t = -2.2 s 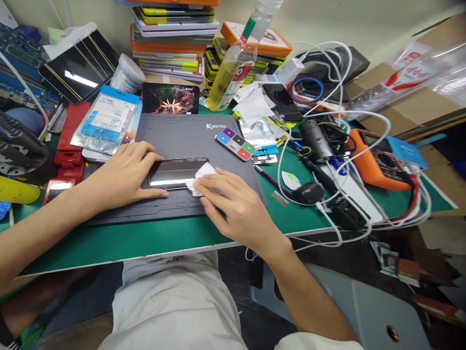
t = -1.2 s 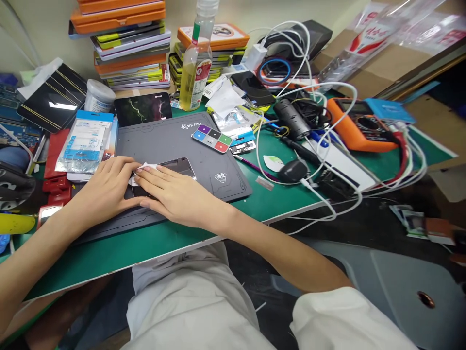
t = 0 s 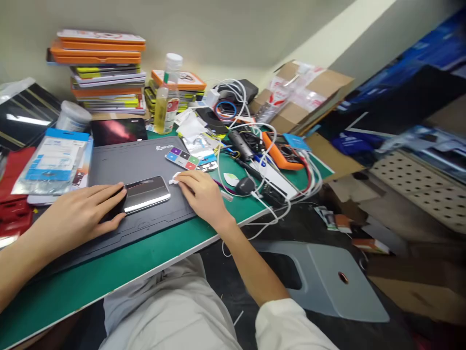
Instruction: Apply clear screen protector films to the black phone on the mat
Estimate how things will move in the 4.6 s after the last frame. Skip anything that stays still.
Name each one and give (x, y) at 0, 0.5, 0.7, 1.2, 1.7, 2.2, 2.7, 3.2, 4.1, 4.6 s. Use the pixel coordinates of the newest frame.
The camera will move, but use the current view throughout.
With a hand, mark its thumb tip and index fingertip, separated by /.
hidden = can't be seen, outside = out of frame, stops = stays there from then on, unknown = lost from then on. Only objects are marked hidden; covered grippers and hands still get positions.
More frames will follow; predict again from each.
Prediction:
right hand: (181, 181)/(171, 181) (177, 180)/(169, 180) (179, 182)/(170, 181) (174, 193)/(163, 180) (167, 199)/(154, 185) stops

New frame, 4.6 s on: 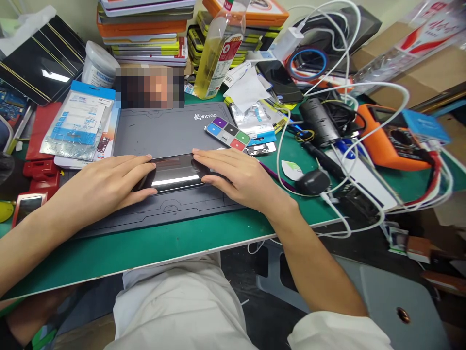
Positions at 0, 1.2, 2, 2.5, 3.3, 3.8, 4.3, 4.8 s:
white cleaning wipe: hidden (196, 161) (183, 149) (183, 152) (182, 181) (165, 178) (145, 167) (143, 159)
clear screen protector film: (173, 171) (148, 106) (146, 110) (145, 111) (144, 106) (143, 105) (145, 109) (147, 102)
left hand: (150, 191)/(157, 169) (112, 151)/(130, 118) (117, 139)/(135, 122) (116, 136)/(133, 118) (112, 137)/(130, 115) (112, 138)/(131, 116) (114, 137)/(133, 116) (116, 136)/(135, 115)
right hand: (200, 177)/(184, 160) (172, 197)/(176, 164) (166, 180)/(167, 150) (162, 183)/(163, 152) (154, 228)/(161, 180) (138, 233)/(146, 182) (115, 217)/(125, 172) (107, 203)/(119, 163)

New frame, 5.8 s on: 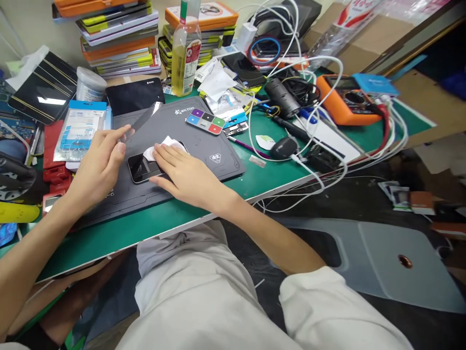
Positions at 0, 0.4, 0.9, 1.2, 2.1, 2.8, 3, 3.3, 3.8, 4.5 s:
white cleaning wipe: (163, 149) (179, 145) (217, 146) (228, 141) stops
clear screen protector film: (142, 120) (149, 137) (159, 155) (160, 159) (163, 162) (162, 163) (162, 163) (163, 163) (162, 163) (161, 166)
left hand: (124, 144)/(132, 127) (140, 161)/(138, 137) (147, 174)/(148, 152) (146, 179)/(150, 156) (147, 183)/(157, 155) (150, 183)/(156, 161) stops
right hand: (149, 182)/(149, 156) (168, 173)/(163, 153) (223, 140)/(206, 141) (202, 159)/(185, 141) (198, 165)/(185, 154) (199, 165)/(182, 156) (198, 164)/(183, 158) (197, 164)/(182, 158) (196, 163)/(184, 155) (183, 176)/(176, 152)

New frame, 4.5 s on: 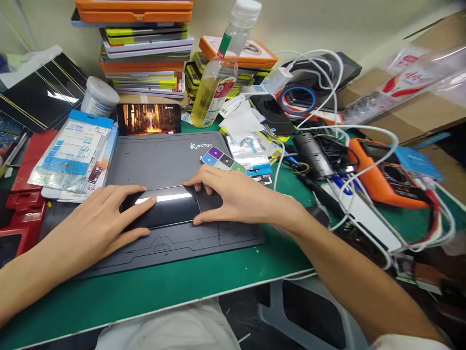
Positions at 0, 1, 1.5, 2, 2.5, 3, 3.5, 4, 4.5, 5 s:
white cleaning wipe: (249, 196) (249, 196) (249, 196) (249, 196) (249, 196) (249, 196) (249, 196) (249, 196) (235, 205) (205, 194)
left hand: (144, 231)/(156, 200) (140, 230)/(158, 196) (140, 233)/(158, 195) (138, 231)/(145, 188) (142, 231)/(146, 188) (141, 231)/(146, 186) (138, 230)/(146, 180) (140, 228)/(147, 185) (143, 232)/(147, 185) (144, 230)/(146, 180)
right hand: (186, 224)/(183, 189) (188, 226)/(183, 190) (190, 223)/(185, 191) (192, 222)/(186, 193) (191, 222)/(187, 195) (190, 223)/(186, 194) (193, 222)/(185, 190) (191, 221)/(182, 190) (237, 199)/(231, 198) (204, 201)/(197, 206)

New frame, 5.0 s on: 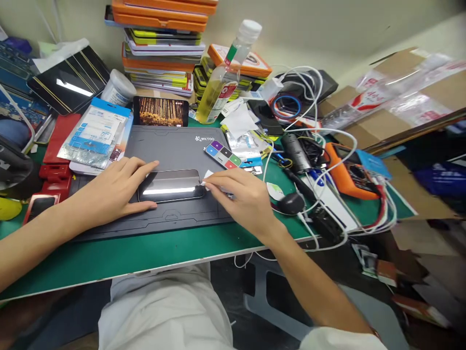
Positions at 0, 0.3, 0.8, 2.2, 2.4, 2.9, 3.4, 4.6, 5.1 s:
white cleaning wipe: (208, 178) (205, 178) (188, 180) (177, 184) (194, 188) (190, 192) (195, 196) (194, 184) (152, 179)
right hand: (208, 181)/(201, 186) (199, 186)/(193, 193) (184, 190)/(175, 195) (181, 204)/(162, 191) (198, 201)/(181, 191) (196, 205)/(175, 196) (199, 208)/(182, 202) (197, 192)/(184, 179) (149, 197)/(139, 181)

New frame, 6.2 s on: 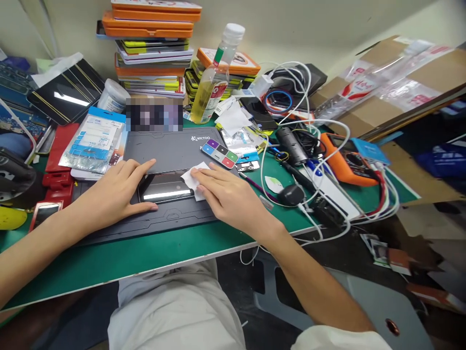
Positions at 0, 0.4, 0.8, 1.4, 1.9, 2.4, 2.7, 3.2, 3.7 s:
white cleaning wipe: (196, 179) (199, 181) (202, 180) (213, 177) stops
left hand: (157, 206)/(154, 162) (156, 204)/(158, 168) (143, 198)/(160, 173) (140, 201)/(163, 185) (143, 200)/(160, 186) (142, 199)/(159, 188) (145, 199)/(158, 187) (144, 203)/(167, 185) (145, 202)/(170, 180)
right hand: (199, 186)/(183, 174) (202, 182)/(188, 176) (197, 163)/(195, 166) (211, 162)/(205, 174) (193, 189)/(183, 173) (192, 200)/(181, 174) (193, 199)/(181, 174) (195, 192)/(181, 176) (195, 190)/(183, 177)

